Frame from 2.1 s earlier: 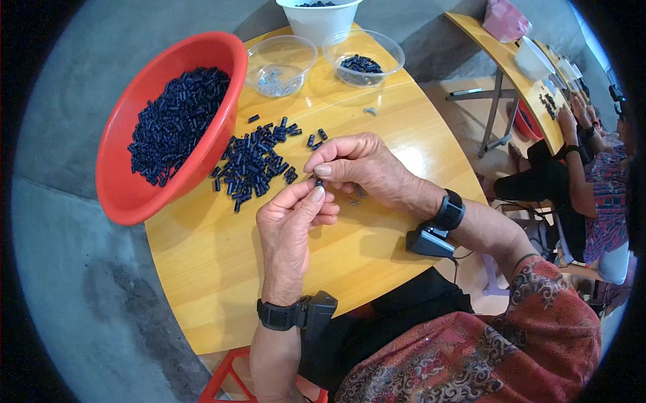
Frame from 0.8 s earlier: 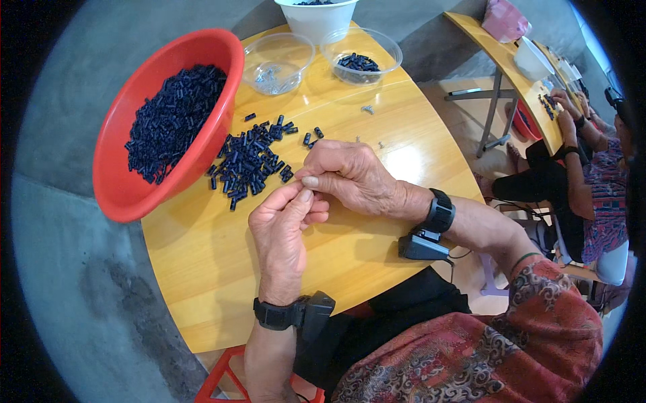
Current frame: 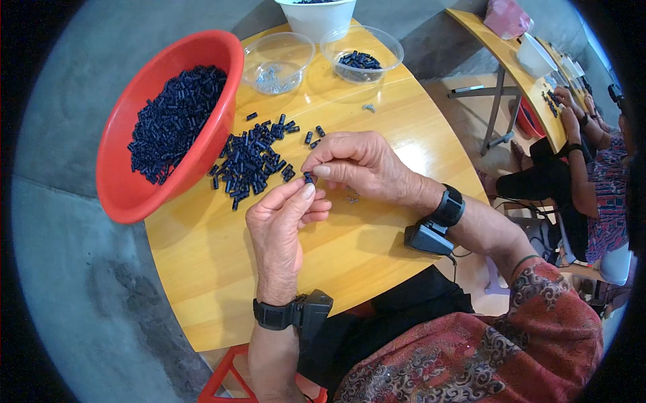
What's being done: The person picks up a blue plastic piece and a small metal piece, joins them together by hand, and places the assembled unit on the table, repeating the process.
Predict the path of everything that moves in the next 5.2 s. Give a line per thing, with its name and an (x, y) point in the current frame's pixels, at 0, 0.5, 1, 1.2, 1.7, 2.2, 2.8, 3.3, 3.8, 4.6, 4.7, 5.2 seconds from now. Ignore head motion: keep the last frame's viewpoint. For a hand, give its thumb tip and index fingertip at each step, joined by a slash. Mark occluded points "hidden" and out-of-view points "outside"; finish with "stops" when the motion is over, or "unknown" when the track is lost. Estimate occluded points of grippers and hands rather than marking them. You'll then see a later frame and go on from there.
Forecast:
small dark blue plastic piece: (309, 177) (310, 185) (307, 182) (312, 180) hidden hidden (316, 194) (316, 197) (316, 201) (310, 207) (310, 209) (317, 218)
left hand: (305, 188)/(307, 178) (307, 191)/(309, 183) (312, 188)/(323, 185) (310, 184)/(322, 181) (326, 196)/(337, 194) (321, 196)/(333, 196) (317, 204)/(314, 196) (310, 211)/(307, 202) (317, 210)/(310, 202) (315, 216)/(313, 213) (313, 218)/(314, 217) (313, 220)/(317, 221)
right hand: (317, 172)/(308, 169) (317, 205)/(328, 182) (322, 200)/(334, 182) (319, 194)/(333, 173) (340, 203)/(347, 192) (333, 205)/(343, 192) (333, 202)/(336, 191) (317, 198)/(317, 194) (317, 190)/(318, 188) (325, 220)/(313, 203) (326, 222)/(315, 208) (329, 225)/(318, 211)

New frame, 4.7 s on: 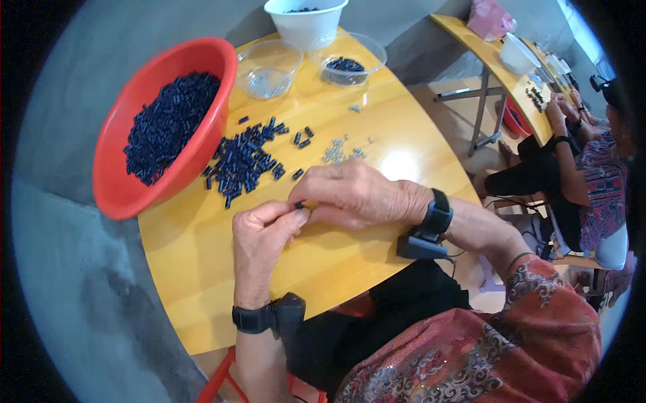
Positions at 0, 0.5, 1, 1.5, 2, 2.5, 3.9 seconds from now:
left hand: (303, 214)/(304, 214) (302, 216)/(307, 217) (267, 191)/(268, 185) (267, 181)/(268, 171) (241, 173)/(238, 162) (257, 186)/(255, 167) (289, 196)/(288, 185)
right hand: (315, 217)/(304, 203) (318, 219)/(307, 205) (363, 51)/(356, 39) (331, 148)/(323, 150) (328, 132)/(320, 132) (339, 132)/(332, 130) (342, 197)/(346, 186)

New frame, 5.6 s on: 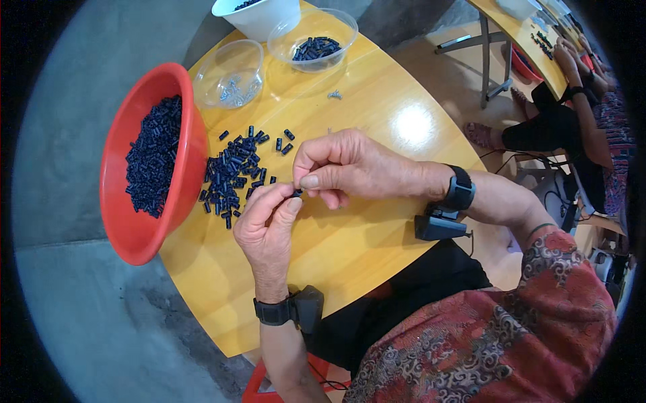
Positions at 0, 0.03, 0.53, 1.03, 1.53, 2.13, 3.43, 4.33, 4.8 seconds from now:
left hand: (296, 199)/(290, 186) (298, 199)/(290, 187) (306, 203)/(299, 193) (307, 203)/(300, 195) (305, 200)/(298, 193) (296, 201)/(293, 193) (306, 201)/(301, 196) (301, 204)/(293, 194) (302, 199)/(295, 190)
right hand: (307, 183)/(309, 190) (307, 185)/(309, 192) (308, 189)/(306, 183) (313, 197)/(304, 184) (312, 193)/(299, 185) (299, 188)/(292, 177) (308, 195)/(297, 182) (301, 186)/(303, 187) (308, 191)/(309, 185)

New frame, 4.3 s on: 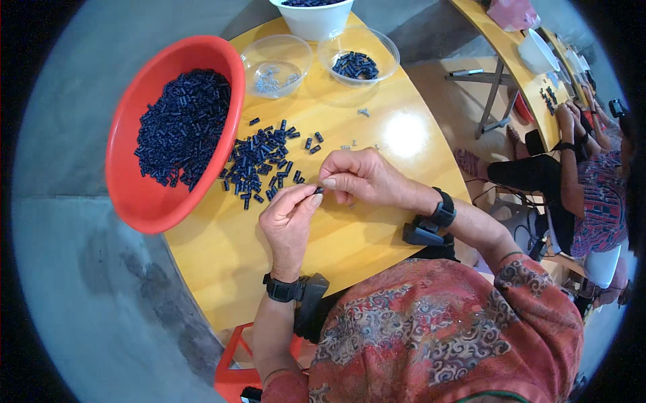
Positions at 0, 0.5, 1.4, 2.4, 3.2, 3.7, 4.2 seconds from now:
small dark blue plastic piece: (319, 189) (318, 187) (323, 189) (328, 190) (313, 185) (266, 168) (249, 166)
left hand: (318, 197)/(313, 188) (318, 193)/(314, 184) (321, 196)/(321, 185) (325, 195)/(324, 187) (308, 191)/(307, 182) (266, 175)/(261, 162) (249, 175)/(247, 162)
right hand: (326, 184)/(326, 184) (330, 188)/(331, 183) (338, 193)/(332, 186) (334, 187)/(332, 190) (324, 185)/(325, 187) (316, 176)/(310, 172) (305, 169)/(301, 167)

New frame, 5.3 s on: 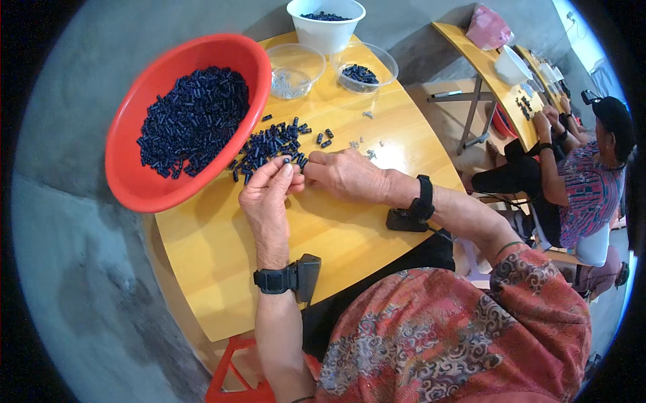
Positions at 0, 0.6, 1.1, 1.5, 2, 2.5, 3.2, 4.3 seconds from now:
small dark blue plastic piece: (287, 160) (326, 174) (327, 176) (328, 176) (330, 175) (332, 174) (334, 177) (340, 181)
left hand: (287, 166)/(284, 156) (324, 182)/(323, 174) (326, 181)/(326, 174) (328, 182)/(329, 175) (332, 185)/(334, 179) (330, 182)/(329, 176) (331, 184)/(330, 177) (336, 185)/(338, 181)
right hand: (317, 185)/(316, 178) (333, 161)/(329, 162) (333, 166)/(332, 169) (330, 172)/(333, 171) (332, 177)/(340, 175) (339, 168)/(341, 176) (349, 161)/(346, 172) (344, 175)/(340, 176)

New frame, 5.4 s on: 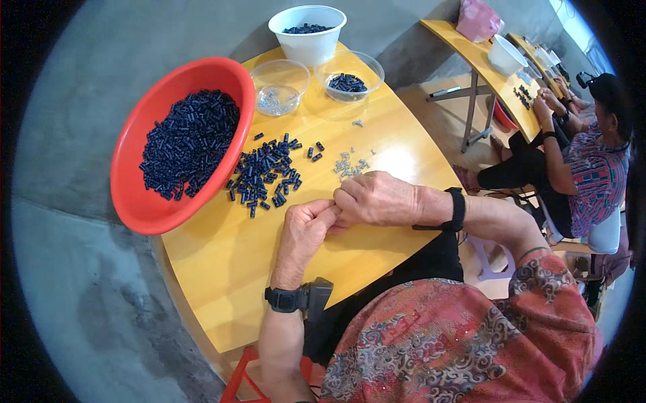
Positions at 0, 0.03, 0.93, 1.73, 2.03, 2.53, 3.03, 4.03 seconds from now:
left hand: (337, 204)/(346, 210) (338, 205)/(347, 212) (340, 206)/(349, 215) (333, 215)/(344, 221) (337, 205)/(345, 211) (300, 192)/(301, 186) (260, 196)/(257, 179) (248, 207)/(242, 197)
right hand: (348, 212)/(355, 199) (348, 213)/(355, 200) (350, 211)/(357, 200) (350, 219)/(355, 209) (346, 215)/(353, 200) (358, 87)/(354, 72) (386, 155)/(380, 149) (395, 157)/(389, 157)

